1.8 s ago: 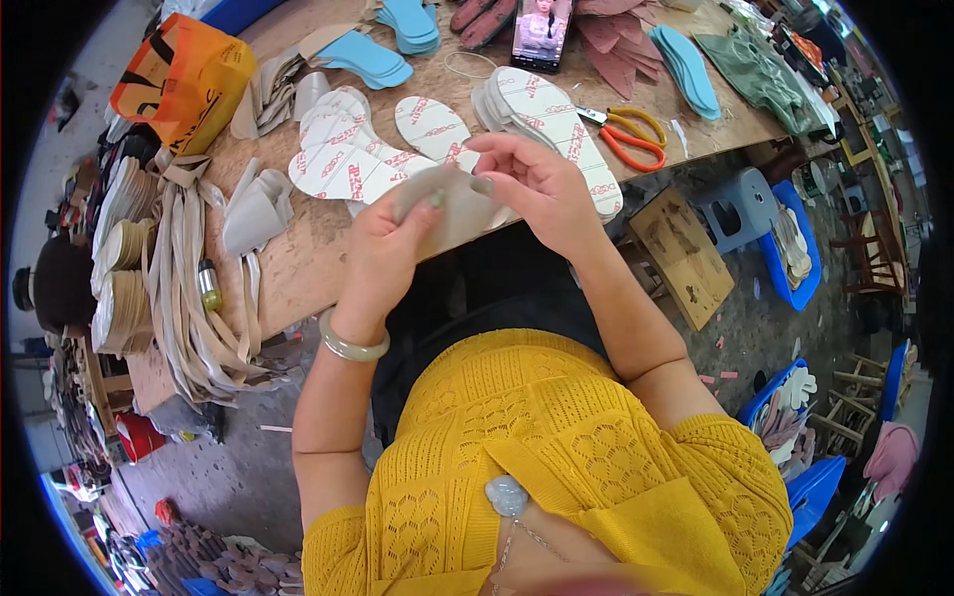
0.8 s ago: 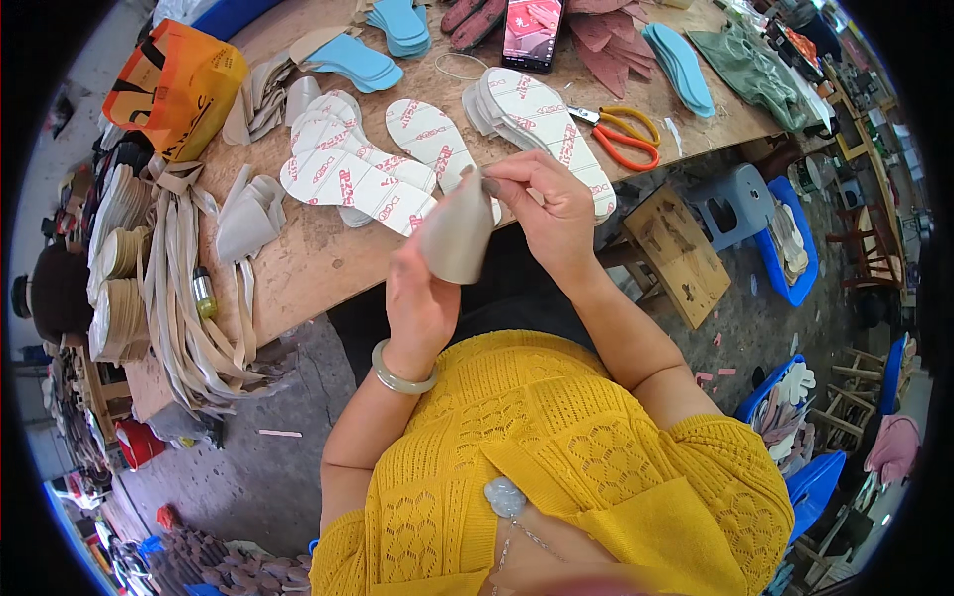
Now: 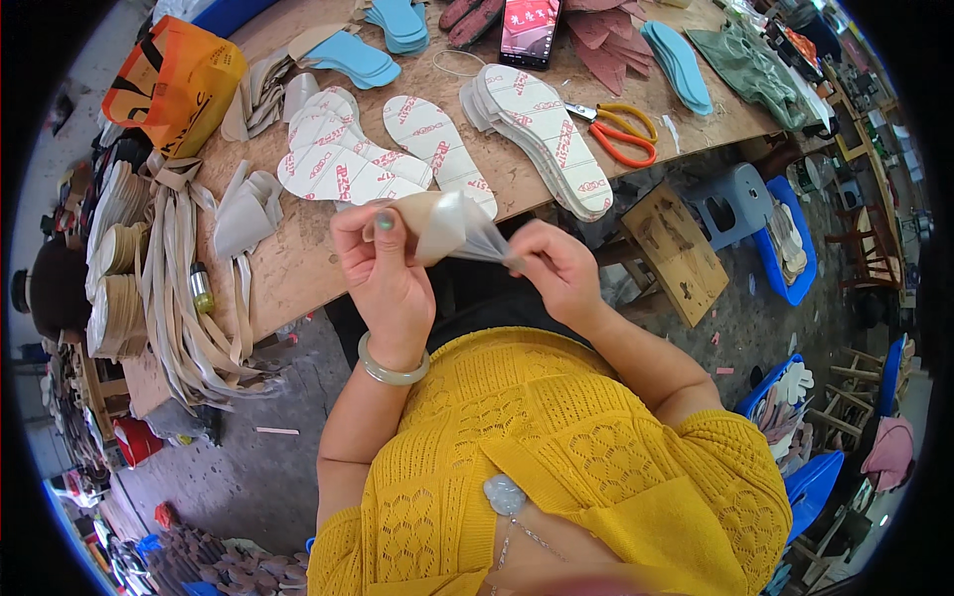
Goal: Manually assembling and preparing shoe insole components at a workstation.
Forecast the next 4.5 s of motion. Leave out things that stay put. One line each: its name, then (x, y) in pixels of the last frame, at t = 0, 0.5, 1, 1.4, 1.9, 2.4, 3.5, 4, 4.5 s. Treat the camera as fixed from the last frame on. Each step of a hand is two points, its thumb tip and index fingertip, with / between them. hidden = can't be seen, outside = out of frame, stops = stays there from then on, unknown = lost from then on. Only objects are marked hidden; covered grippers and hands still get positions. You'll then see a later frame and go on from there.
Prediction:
beige adhesive toe piece: (428, 223) (450, 268) (439, 319) (423, 295) (418, 274) (409, 252) (444, 238) (419, 189) (399, 182)
blue insole with white red-printed back: (441, 150) (441, 150) (441, 150) (441, 150) (437, 155) (439, 140) (482, 193) (532, 177) (482, 218)
clear plastic backing film: (480, 238) (570, 276) hidden hidden hidden hidden hidden hidden hidden
left hand: (377, 219)/(379, 218) (461, 214)/(469, 210) (482, 264)/(490, 238) (352, 243)/(459, 216) (373, 258)/(413, 234) (359, 231)/(405, 200) (405, 213)/(449, 192) (369, 176)/(406, 135) (386, 190)/(409, 125)
right hand: (515, 258)/(514, 262) (578, 288)/(587, 240) (450, 323)/(446, 302) (424, 282)/(425, 261) (460, 232)/(459, 190) (484, 223)/(466, 196) (504, 265)/(501, 190) (523, 252)/(552, 177) (495, 290)/(509, 214)

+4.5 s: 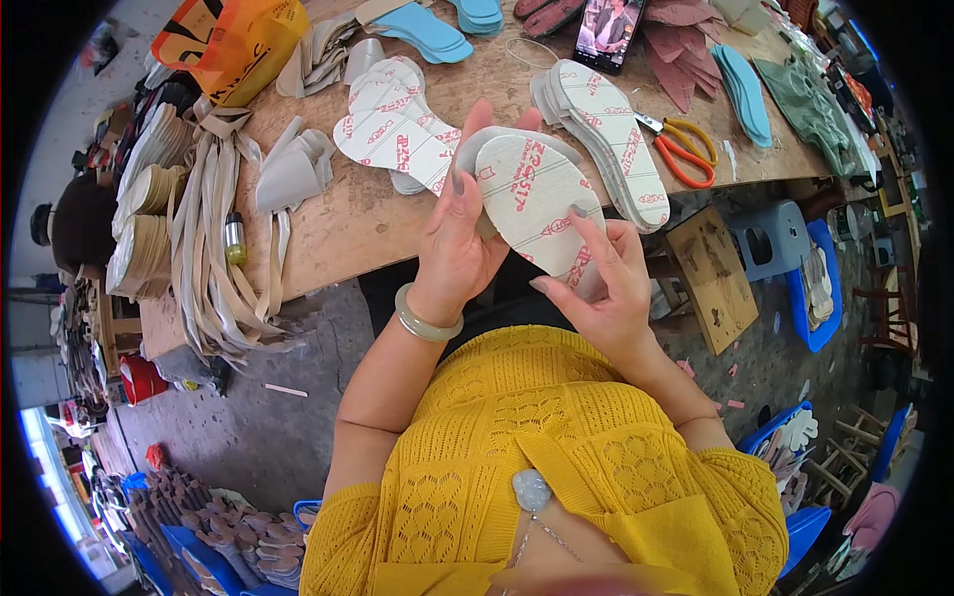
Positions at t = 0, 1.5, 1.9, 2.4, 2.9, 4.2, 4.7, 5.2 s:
beige adhesive toe piece: (471, 161) (467, 156) (462, 157) (486, 150) (489, 137) (548, 146) hidden hidden
blue insole with white red-printed back: (544, 212) (534, 214) (531, 206) (527, 208) (534, 197) (564, 220) (608, 123) (619, 136)
left hand: (460, 167)/(487, 106) (448, 153)/(494, 117) (446, 152)/(497, 114) (476, 166)/(500, 133) (479, 183)/(490, 158) (490, 160)/(521, 164) (425, 198)/(433, 172) (378, 215)/(382, 194)
right hand: (545, 286)/(574, 213) (539, 280)/(561, 215) (538, 275)/(557, 214) (545, 272)/(550, 216) (549, 263)/(557, 207) (607, 207)/(532, 222) (600, 144)/(621, 111) (486, 207)/(452, 171)

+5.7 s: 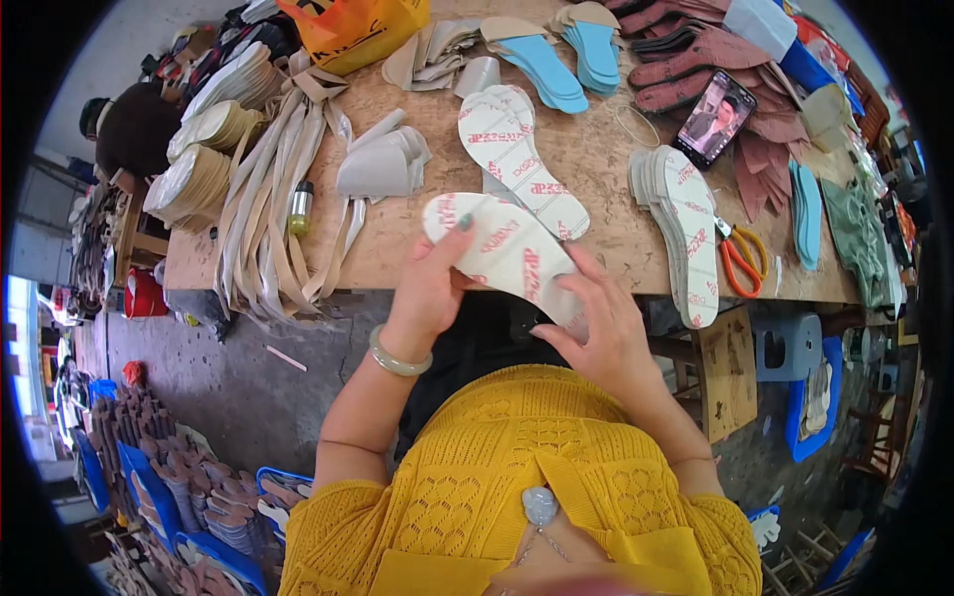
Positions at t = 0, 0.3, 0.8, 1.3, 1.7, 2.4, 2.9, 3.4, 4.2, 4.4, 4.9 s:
white insole with red print: (514, 253) (609, 203) (597, 184) (587, 208) (634, 247) stops
beige adhesive toe piece: hidden hidden (383, 57) (506, 138) (586, 251) (589, 270) (635, 249) (650, 243) (634, 252) (637, 247) (637, 237)
left hand: (459, 223)/(473, 211) (434, 83)/(438, 75) (376, 45)/(378, 49) (472, 152)/(485, 123) (554, 249)/(563, 217) (579, 257)/(591, 232) (584, 264)/(604, 248) (601, 284)/(629, 249) (600, 275)/(616, 248) (600, 270)/(615, 247) (603, 277)/(625, 252)
right hand: (550, 329)/(565, 275) (591, 282)/(629, 226) (583, 268)/(619, 211) (574, 226)/(580, 194) (606, 254)/(598, 218) (630, 267)/(623, 250) (605, 296)/(623, 276) (624, 281)/(610, 268) (619, 280)/(608, 274) (617, 281)/(608, 276) (622, 276)/(609, 261)

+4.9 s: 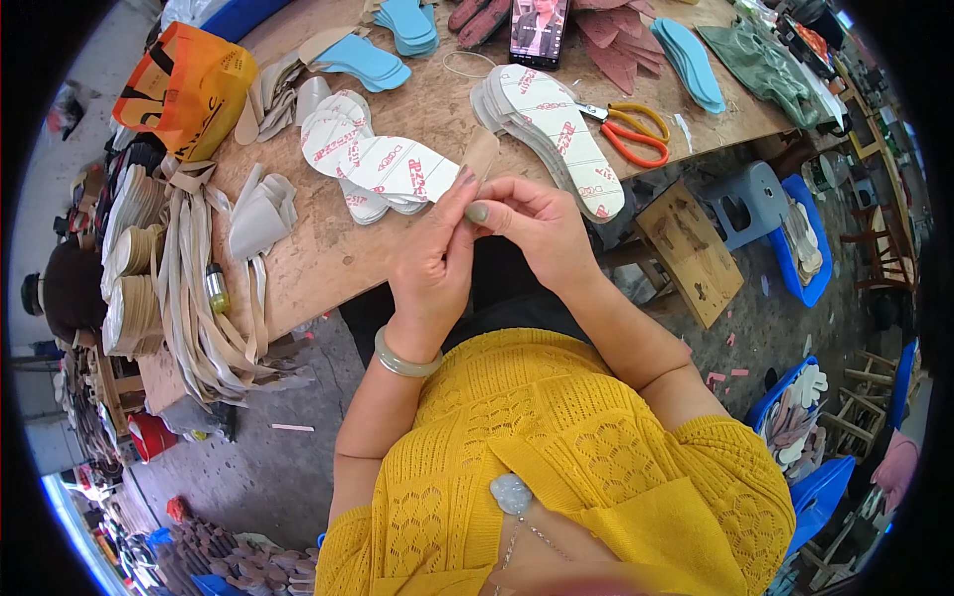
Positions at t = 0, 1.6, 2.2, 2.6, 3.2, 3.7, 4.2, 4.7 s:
beige adhesive toe piece: (479, 162) (452, 205) (464, 220) (484, 254) (519, 258) (447, 278) (430, 311) (422, 270)
clear plastic backing film: hidden (475, 211) (505, 249) (521, 269) hidden hidden hidden hidden
left hand: (466, 217)/(473, 183) (407, 194)/(436, 177) (464, 231)/(475, 197) (454, 235)/(475, 207) (511, 267)/(516, 250) (427, 274)/(423, 257) (349, 256)/(482, 211) (383, 256)/(420, 225)
right hand: (479, 207)/(465, 200) (482, 234)/(476, 229) (472, 241)/(466, 257) (532, 274)/(532, 283) (519, 323)/(512, 208) (454, 292)/(447, 260) (439, 314)/(433, 290) (450, 286)/(430, 258)

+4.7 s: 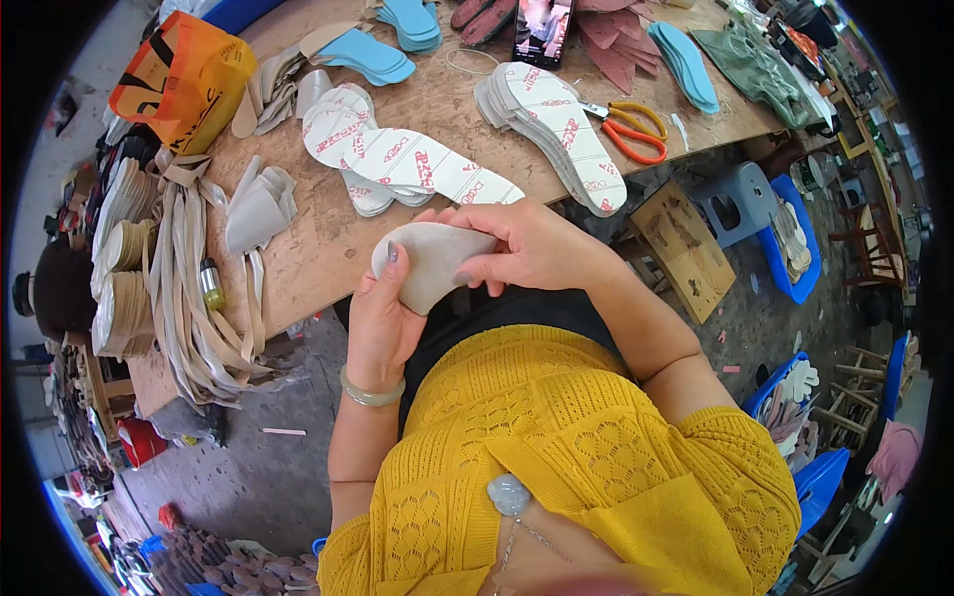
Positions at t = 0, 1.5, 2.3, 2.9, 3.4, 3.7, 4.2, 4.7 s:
white insole with red print: (438, 167) (420, 161) (453, 197) (455, 195) (443, 198) (451, 206) stops
beige adhesive toe piece: (432, 259) (379, 236) (362, 167) (358, 169) (355, 170) (372, 159) stops
left hand: (395, 244)/(429, 215) (329, 240)/(365, 206) (343, 173)/(381, 116) unknown
right hand: (462, 276)/(440, 247) (453, 207)/(440, 161) (502, 271)/(502, 218) (505, 271)/(501, 215) (498, 271)/(489, 219) (500, 271)/(486, 225) stops

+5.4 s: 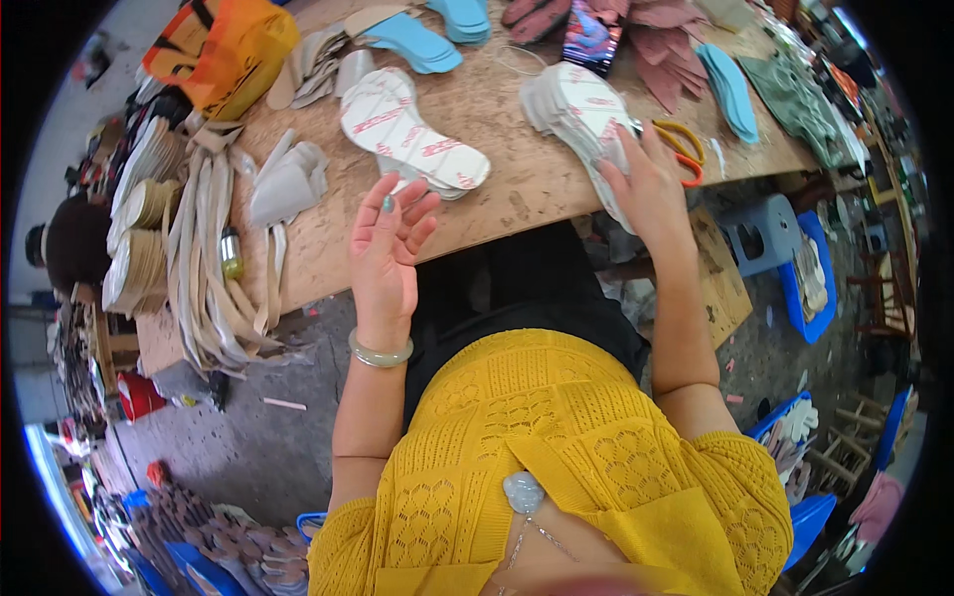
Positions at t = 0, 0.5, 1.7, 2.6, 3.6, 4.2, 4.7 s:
white insole with red print: (407, 140) (374, 141) (389, 131) (401, 140) stops
beige adhesive toe piece: hidden hidden (289, 187) (450, 147) (467, 171) (470, 177) (450, 194)
left hand: (383, 203)/(390, 175) (385, 229)/(393, 212) (270, 202)/(267, 194) (439, 224)/(425, 149) (451, 219)/(452, 181) (459, 217)/(460, 188) (440, 204)/(461, 183)
right hand: (610, 163)/(624, 123) (436, 180)/(428, 147) (433, 180)/(420, 149) (455, 193)/(442, 182) (470, 193)/(453, 189) (470, 210)/(461, 207) (470, 229)/(463, 222)

